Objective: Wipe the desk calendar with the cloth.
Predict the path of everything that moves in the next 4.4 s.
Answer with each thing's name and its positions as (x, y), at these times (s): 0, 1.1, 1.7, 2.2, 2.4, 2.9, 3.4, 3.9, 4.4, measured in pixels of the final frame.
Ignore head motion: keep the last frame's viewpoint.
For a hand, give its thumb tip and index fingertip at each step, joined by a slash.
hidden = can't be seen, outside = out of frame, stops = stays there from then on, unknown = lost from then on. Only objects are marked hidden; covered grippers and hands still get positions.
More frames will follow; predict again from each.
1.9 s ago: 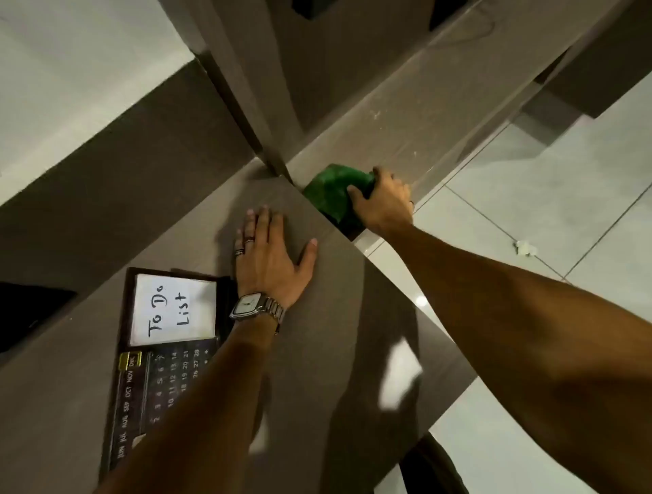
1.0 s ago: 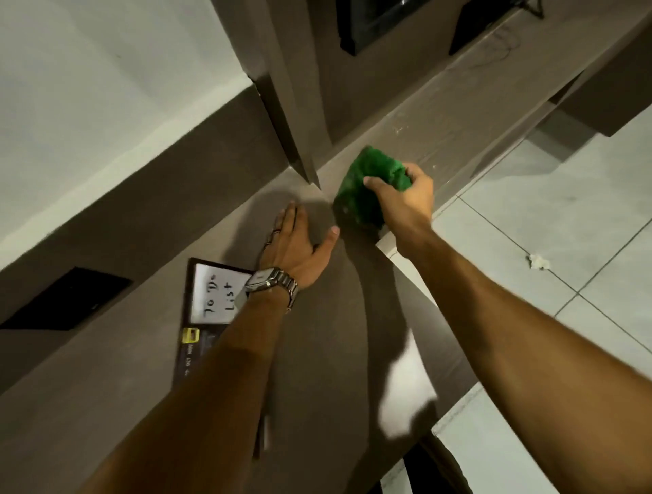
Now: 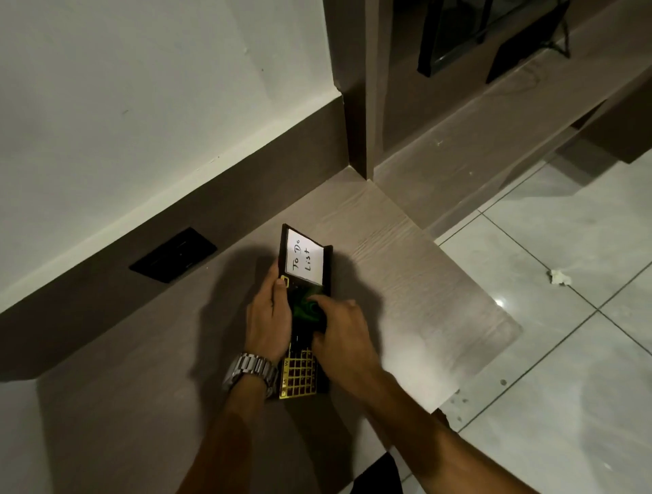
green cloth: (308, 309) (330, 292) (352, 322) (350, 268) (348, 325) (346, 271) (338, 267) (337, 318) (328, 330)
desk calendar with to-do note: (303, 321) (307, 312) (308, 311) (310, 310) (309, 311) (310, 311) (313, 315) (309, 319) (311, 319)
right hand: (318, 327)/(305, 295) (334, 302)/(323, 280) (342, 308)/(334, 292) (355, 260)/(360, 255) (342, 304)/(345, 293) (351, 262)/(358, 256) (346, 262)/(353, 252) (337, 306)/(333, 285) (334, 325)/(313, 304)

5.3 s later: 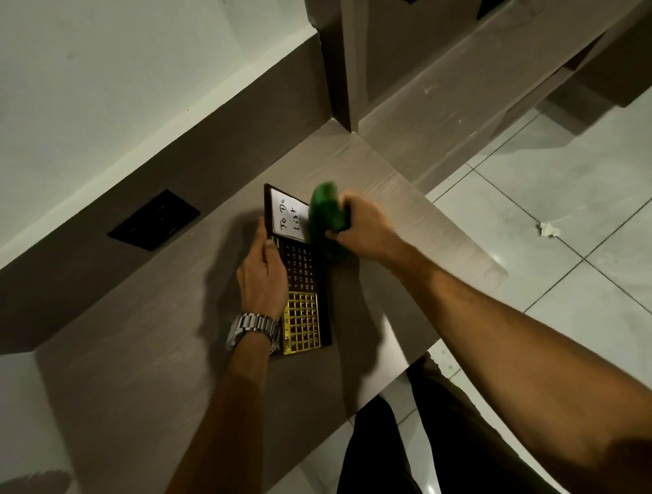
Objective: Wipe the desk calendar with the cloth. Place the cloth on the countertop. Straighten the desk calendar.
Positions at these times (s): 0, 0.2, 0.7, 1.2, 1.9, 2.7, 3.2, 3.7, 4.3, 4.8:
green cloth: (327, 216) (320, 248) (320, 207) (313, 260) (312, 242) (389, 166) (397, 137) (393, 141) (402, 145) (402, 145)
desk calendar with to-do note: (300, 270) (300, 271) (300, 267) (300, 270) (300, 272) (300, 272) (300, 272) (300, 272) (311, 264) (282, 275)
left hand: (266, 240)/(264, 217) (268, 238)/(267, 214) (267, 238)/(263, 213) (269, 233)/(268, 215) (260, 223)/(279, 218) (330, 187)/(283, 151) (403, 184)/(359, 163) (399, 185)/(360, 168) (318, 233)/(272, 195) (260, 331)/(250, 328)
right hand: (332, 237)/(337, 217) (329, 254)/(326, 235) (338, 227)/(333, 215) (319, 271)/(322, 250) (315, 255)/(314, 225) (401, 171)/(392, 152) (403, 158)/(388, 134) (397, 159)/(389, 141) (273, 179)/(270, 166) (284, 183)/(281, 191)

